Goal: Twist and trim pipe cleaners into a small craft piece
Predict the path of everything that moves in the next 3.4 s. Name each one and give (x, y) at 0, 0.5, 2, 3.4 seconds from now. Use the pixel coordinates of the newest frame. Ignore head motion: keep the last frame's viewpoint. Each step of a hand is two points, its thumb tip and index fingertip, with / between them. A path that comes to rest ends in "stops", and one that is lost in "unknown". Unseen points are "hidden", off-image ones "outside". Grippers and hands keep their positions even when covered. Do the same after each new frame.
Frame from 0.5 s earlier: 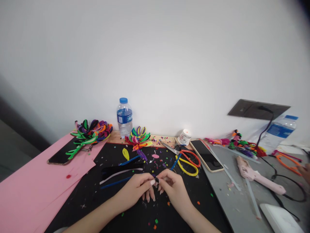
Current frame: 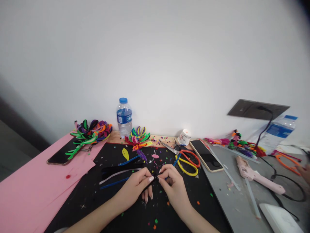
black pipe cleaner: (155, 180) (156, 179) (153, 179) (150, 162)
blue pipe cleaner: (176, 161) (176, 161) (176, 161) (155, 169)
left hand: (154, 176)/(152, 182) (156, 183)/(155, 190) (152, 171)/(153, 176) (151, 162)/(154, 154)
right hand: (159, 177)/(161, 182) (161, 177)/(161, 184) (158, 179)/(159, 190) (166, 173)/(161, 171)

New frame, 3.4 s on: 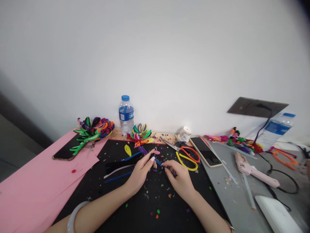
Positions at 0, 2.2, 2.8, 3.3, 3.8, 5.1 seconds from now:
black pipe cleaner: (152, 157) (161, 178) hidden hidden hidden hidden
blue pipe cleaner: (159, 162) (166, 175) (169, 167) (169, 161) (171, 168) (175, 189)
left hand: (154, 157)/(156, 150) (161, 181)/(158, 187) (160, 172)/(156, 175) (156, 163)/(155, 175) (160, 165)/(155, 177) (164, 180)/(158, 192)
right hand: (168, 168)/(163, 166) (166, 165)/(167, 169) (174, 159)/(176, 164) (173, 160)/(173, 164) (166, 170)/(165, 164) (162, 185)/(163, 185)

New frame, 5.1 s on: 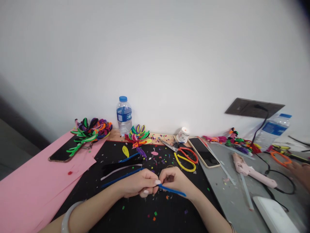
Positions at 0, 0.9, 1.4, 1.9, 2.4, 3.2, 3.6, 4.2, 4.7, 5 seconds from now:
black pipe cleaner: hidden (159, 177) (161, 172) hidden hidden (160, 176) (161, 175) (162, 175) (156, 187) (157, 180)
blue pipe cleaner: (170, 190) (163, 177) (166, 175) (162, 171) (164, 185) (161, 167) (161, 165) (162, 172) (160, 172) (156, 165)
left hand: (161, 181)/(155, 193) (161, 173)/(158, 186) (162, 174)/(161, 183) (158, 169)/(157, 178) (159, 174)/(155, 181) (161, 177)/(158, 186) (160, 176)/(157, 187) (161, 177)/(165, 176) (161, 174)/(165, 181) (159, 167)/(158, 179)
right hand: (159, 186)/(160, 186) (158, 177)/(162, 180) (161, 171)/(163, 179) (166, 164)/(164, 169) (160, 175)/(159, 176) (160, 175)/(162, 183) (159, 173)/(163, 181) (169, 162)/(170, 161) (168, 162)/(169, 163) (158, 175)/(161, 168)

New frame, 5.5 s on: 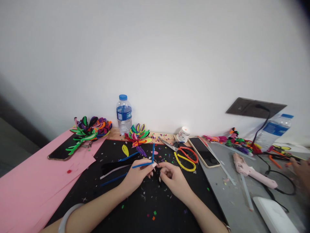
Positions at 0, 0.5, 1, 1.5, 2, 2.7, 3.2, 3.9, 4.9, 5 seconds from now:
black pipe cleaner: (158, 175) (156, 175) (158, 174) (157, 176) (156, 178) (163, 176) (157, 189) (159, 178) (154, 167) (154, 167)
blue pipe cleaner: (152, 162) (151, 159) (152, 160) (153, 161) (153, 164) (155, 167) (153, 176) (157, 186) (151, 164) (151, 165)
left hand: (157, 164)/(156, 172) (153, 160)/(157, 163) (155, 162)/(158, 164) (155, 163)/(156, 165) (157, 167)/(158, 167) (154, 163)/(160, 162) (157, 170)/(153, 174) (163, 180)/(156, 183) (152, 159)/(149, 166) (151, 159)/(149, 165)
right hand: (161, 174)/(156, 169) (159, 171)/(160, 178) (163, 164)/(163, 173) (163, 163)/(164, 172) (163, 163)/(164, 172) (164, 161)/(166, 170) (162, 166)/(163, 175) (167, 163)/(166, 174) (155, 187)/(158, 182) (157, 184)/(158, 182)

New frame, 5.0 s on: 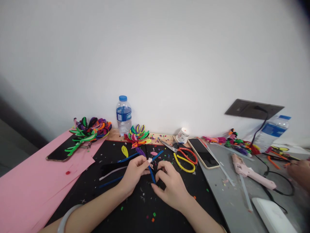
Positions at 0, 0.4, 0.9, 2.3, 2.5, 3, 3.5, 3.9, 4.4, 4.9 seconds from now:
black pipe cleaner: (154, 168) (153, 167) (155, 174) (150, 166) (151, 168) (153, 173) (153, 175) (155, 182) (153, 185) (157, 183)
blue pipe cleaner: (151, 166) (150, 164) (156, 165) (158, 168) (159, 169) (159, 171) (158, 173) (158, 180) (157, 185) (159, 184)
left hand: (151, 160)/(148, 166) (151, 159)/(148, 165) (156, 165)/(151, 171) (158, 169)/(156, 174) (159, 173)/(158, 179) (161, 179)/(157, 189) (161, 183)/(156, 199) (159, 193)/(153, 207) (157, 200)/(149, 213) (158, 196)/(151, 209)
right hand: (156, 185)/(158, 183) (159, 179)/(157, 180) (169, 163)/(169, 170) (165, 164)/(166, 175) (164, 165)/(166, 176) (161, 170)/(164, 177) (158, 176)/(162, 179) (157, 185)/(160, 186) (153, 192)/(158, 190) (158, 185)/(158, 183)

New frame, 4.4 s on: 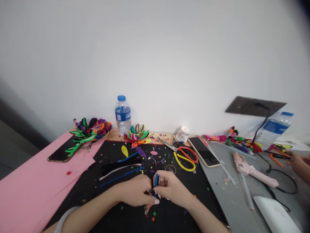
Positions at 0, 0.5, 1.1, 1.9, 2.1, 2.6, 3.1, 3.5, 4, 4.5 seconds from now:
black pipe cleaner: (153, 184) (157, 183) (160, 168) (158, 163) (158, 163) (156, 165) (156, 164) (155, 169) (156, 164) (156, 162)
blue pipe cleaner: (156, 184) (159, 183) (162, 169) (159, 165) (158, 165) (156, 167) (156, 167) (155, 172) (156, 166) (156, 165)
left hand: (157, 199)/(149, 212) (158, 195)/(151, 208) (156, 170)/(155, 182) (151, 162)/(151, 169) (151, 161)/(151, 168) (152, 163)/(150, 171) (151, 160)/(150, 169) (153, 164)/(147, 178) (152, 161)/(149, 174) (151, 159)/(148, 171)
right hand: (153, 191)/(157, 189) (157, 185)/(158, 182) (165, 164)/(166, 166) (164, 162)/(165, 170) (165, 161)/(165, 169) (161, 165)/(162, 172) (162, 165)/(163, 172) (158, 169)/(161, 177) (162, 164)/(165, 172) (163, 163)/(164, 171)

